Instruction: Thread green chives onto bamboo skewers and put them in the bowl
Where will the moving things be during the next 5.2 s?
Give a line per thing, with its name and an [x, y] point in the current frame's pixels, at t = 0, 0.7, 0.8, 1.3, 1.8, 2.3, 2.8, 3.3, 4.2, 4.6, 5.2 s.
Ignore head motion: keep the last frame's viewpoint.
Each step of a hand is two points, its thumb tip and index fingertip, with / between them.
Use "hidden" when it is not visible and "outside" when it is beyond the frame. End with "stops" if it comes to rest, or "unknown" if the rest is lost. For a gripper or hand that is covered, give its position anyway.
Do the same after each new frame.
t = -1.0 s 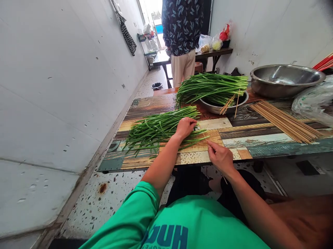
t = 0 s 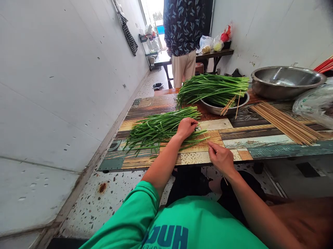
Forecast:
green chive stalk: hidden hidden hidden [168, 125] [169, 127] [174, 129] [174, 129] [175, 130] [173, 132] hidden hidden
left hand: [196, 125]/[198, 124] [199, 130]/[202, 130] [198, 128]/[201, 128] [186, 124]/[189, 124] [189, 125]/[191, 126] [197, 125]/[198, 125] [197, 126]/[198, 125] [199, 127]/[199, 127] [199, 125]/[201, 126] [187, 124]/[189, 123] [189, 123]/[191, 122]

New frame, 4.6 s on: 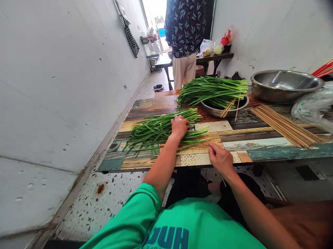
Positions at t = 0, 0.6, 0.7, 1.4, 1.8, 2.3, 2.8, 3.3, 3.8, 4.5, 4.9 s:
green chive stalk: [169, 125] [170, 126] [172, 127] [174, 131] [174, 131] [174, 131] [174, 131] [174, 131] [175, 135] hidden hidden
left hand: [188, 125]/[189, 124] [189, 124]/[191, 123] [193, 125]/[196, 122] [198, 126]/[199, 125] [197, 126]/[199, 125] [197, 126]/[199, 124] [197, 126]/[198, 125] [197, 127]/[199, 125] [199, 130]/[201, 129] [191, 125]/[191, 125] [196, 126]/[199, 125]

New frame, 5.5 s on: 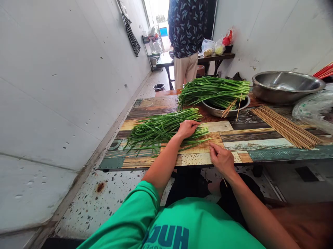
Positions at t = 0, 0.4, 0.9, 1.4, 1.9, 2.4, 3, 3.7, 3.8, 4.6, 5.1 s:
green chive stalk: hidden hidden hidden hidden hidden hidden hidden [167, 124] [168, 125] [175, 129] [175, 130]
left hand: [197, 126]/[201, 124] [197, 126]/[200, 125] [196, 126]/[200, 124] [196, 126]/[200, 124] [196, 126]/[201, 125] [197, 128]/[202, 127] [186, 125]/[190, 124] [183, 124]/[186, 125] [186, 123]/[188, 124] [198, 126]/[200, 125] [197, 126]/[199, 125]

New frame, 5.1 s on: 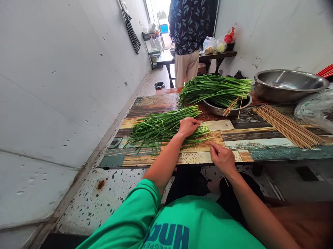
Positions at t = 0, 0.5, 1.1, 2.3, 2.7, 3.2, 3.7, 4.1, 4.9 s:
bamboo skewer with green chives: [208, 139] [209, 139] [209, 138] [215, 144] [214, 141] stops
green chive stalk: hidden hidden hidden [172, 131] [177, 130] stops
right hand: [212, 147]/[208, 142] [212, 147]/[208, 143] [214, 147]/[209, 145] [217, 149]/[215, 148] [217, 146]/[213, 147] stops

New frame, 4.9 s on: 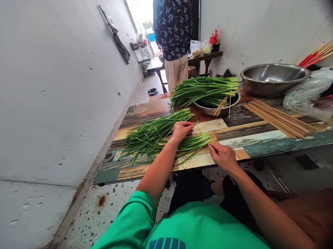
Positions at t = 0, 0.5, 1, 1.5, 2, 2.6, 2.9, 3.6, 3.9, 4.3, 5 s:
bamboo skewer with green chives: [207, 140] [207, 141] [207, 140] [207, 141] [208, 140] [208, 140] [208, 140] [208, 140] [209, 139] [212, 157] [214, 166]
left hand: [194, 126]/[195, 125] [194, 126]/[196, 126] [194, 126]/[196, 126] [195, 125]/[196, 127] [196, 127]/[197, 128] [193, 125]/[194, 123] [194, 125]/[196, 124] [197, 128]/[199, 127] [198, 131]/[201, 129] [190, 137]/[191, 137] [192, 144]/[193, 144]
right hand: [210, 146]/[207, 148] [210, 146]/[207, 148] [210, 147]/[207, 149] [210, 146]/[207, 149] [210, 146]/[208, 148] [211, 146]/[208, 148] [210, 146]/[208, 148] [211, 146]/[208, 148] [212, 146]/[208, 146] [215, 166]/[210, 161] [215, 174]/[211, 173]

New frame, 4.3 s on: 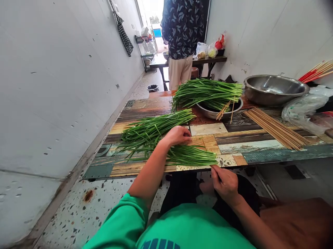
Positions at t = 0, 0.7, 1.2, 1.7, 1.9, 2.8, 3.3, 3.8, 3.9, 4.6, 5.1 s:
bamboo skewer with green chives: [211, 161] [212, 171] [214, 160] [215, 147] [213, 137] stops
loose chive leaf: [191, 142] [194, 146] [196, 145] [189, 130] [175, 103] hidden hidden hidden hidden hidden hidden
left hand: [190, 139]/[190, 138] [192, 146]/[192, 146] [196, 149]/[195, 148] [189, 124]/[187, 126] [177, 92]/[175, 93] [193, 125]/[195, 126] [193, 124]/[197, 123] [197, 126]/[199, 125] [197, 126]/[199, 125] [198, 125]/[200, 123] [198, 125]/[200, 122]
right hand: [213, 170]/[208, 165] [213, 178]/[209, 177] [216, 170]/[212, 166] [219, 156]/[214, 153] [217, 144]/[213, 143] stops

